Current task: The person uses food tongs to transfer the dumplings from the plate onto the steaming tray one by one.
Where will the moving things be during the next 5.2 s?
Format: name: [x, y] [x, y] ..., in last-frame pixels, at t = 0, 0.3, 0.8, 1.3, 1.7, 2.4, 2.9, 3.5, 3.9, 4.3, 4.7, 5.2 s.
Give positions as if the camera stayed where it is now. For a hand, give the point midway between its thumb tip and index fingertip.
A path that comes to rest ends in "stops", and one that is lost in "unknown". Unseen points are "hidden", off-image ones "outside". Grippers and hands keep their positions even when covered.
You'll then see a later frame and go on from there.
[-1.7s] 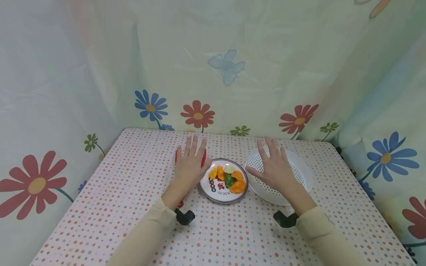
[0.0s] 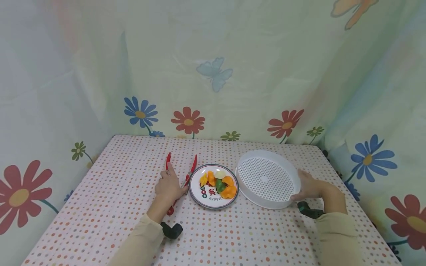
red and steel food tongs: [179, 182] [172, 176] [166, 172] [177, 186] [180, 187] [181, 186] [184, 187] [185, 187] [180, 184] [188, 179] [202, 176] [218, 174]
yellow dumpling: [204, 180] [204, 180] [204, 180] [204, 180] [204, 180] [204, 180] [204, 180] [204, 179] [201, 177] [211, 170] [227, 168] [241, 166]
left hand: [187, 175] [180, 174] [173, 175] [182, 191] [185, 193] [186, 191] [189, 194] [190, 193] [185, 192] [193, 185] [209, 182] [226, 179]

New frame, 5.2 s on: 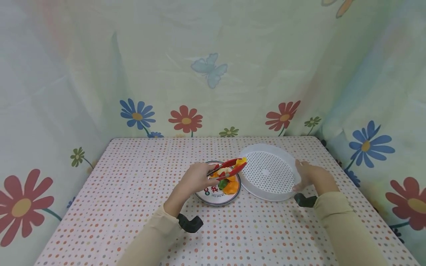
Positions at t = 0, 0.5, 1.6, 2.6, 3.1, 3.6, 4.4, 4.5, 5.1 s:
red and steel food tongs: [220, 171] [230, 168] [242, 168] [220, 162] [188, 172] [184, 172] [188, 174] [188, 174] [191, 169]
yellow dumpling: [242, 161] [249, 161] [257, 166] [258, 170] stops
left hand: [228, 175] [237, 173] [248, 172] [226, 166] [192, 175] [189, 176] [192, 176] [192, 175] [195, 173]

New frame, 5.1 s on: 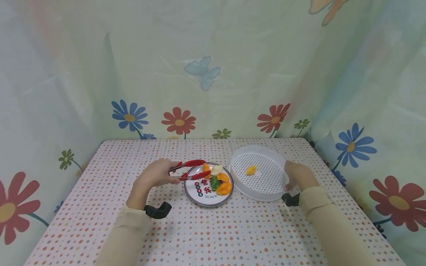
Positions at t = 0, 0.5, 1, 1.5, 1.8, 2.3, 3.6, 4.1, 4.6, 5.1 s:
red and steel food tongs: [185, 171] [186, 172] [185, 171] [187, 169] [184, 170] [184, 170] [185, 176] [182, 177] [182, 174] [206, 166]
orange dumpling: [206, 168] [206, 168] [206, 168] [206, 168] [206, 168] [206, 168] [206, 168] [205, 175] [205, 171] [229, 164]
left hand: [189, 174] [190, 173] [189, 172] [190, 170] [187, 170] [187, 170] [187, 177] [185, 180] [185, 175] [209, 168]

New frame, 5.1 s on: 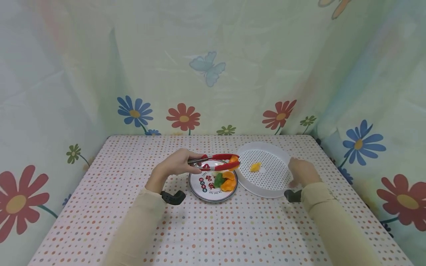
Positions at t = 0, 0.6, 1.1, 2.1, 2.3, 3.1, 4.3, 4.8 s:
red and steel food tongs: [210, 163] [242, 165] [244, 168] [211, 161] [194, 160] [194, 171] [192, 171] [196, 164]
orange dumpling: [234, 160] [262, 164] [261, 169] [261, 174] stops
left hand: [213, 164] [246, 165] [249, 169] [214, 162] [198, 162] [199, 173] [194, 173] [199, 165]

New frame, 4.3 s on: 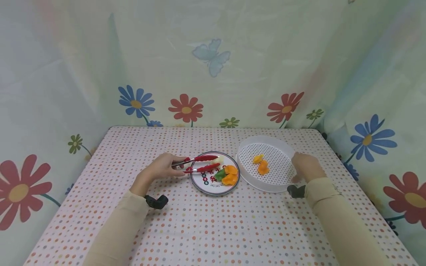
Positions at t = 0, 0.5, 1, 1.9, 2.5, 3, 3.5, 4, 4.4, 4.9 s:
red and steel food tongs: [194, 165] [198, 157] [230, 157] [236, 152] [243, 154] [242, 155] [234, 149] [207, 157] [196, 168] [192, 173]
white dumpling: [218, 160] [224, 153] [255, 157] [253, 152] [256, 155] stops
left hand: [196, 167] [201, 159] [231, 158] [241, 154] [246, 159] [247, 158] [239, 151] [210, 159] [200, 169] [196, 173]

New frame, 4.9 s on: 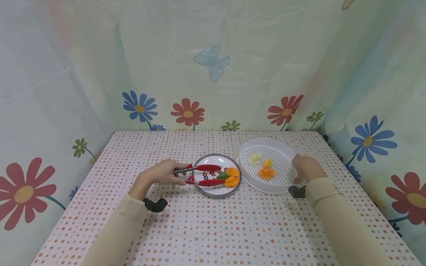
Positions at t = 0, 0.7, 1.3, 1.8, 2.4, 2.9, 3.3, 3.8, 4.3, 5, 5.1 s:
red and steel food tongs: [194, 175] [196, 171] [199, 171] [194, 170] [189, 169] [207, 163] [230, 160] [239, 159] [244, 159] stops
green dumpling: [222, 176] [221, 170] [221, 169] [216, 169] [212, 166] [230, 161] [253, 160] [257, 162] [259, 163] stops
left hand: [197, 175] [200, 173] [203, 172] [197, 171] [193, 170] [210, 164] [233, 160] [243, 159] [248, 158] stops

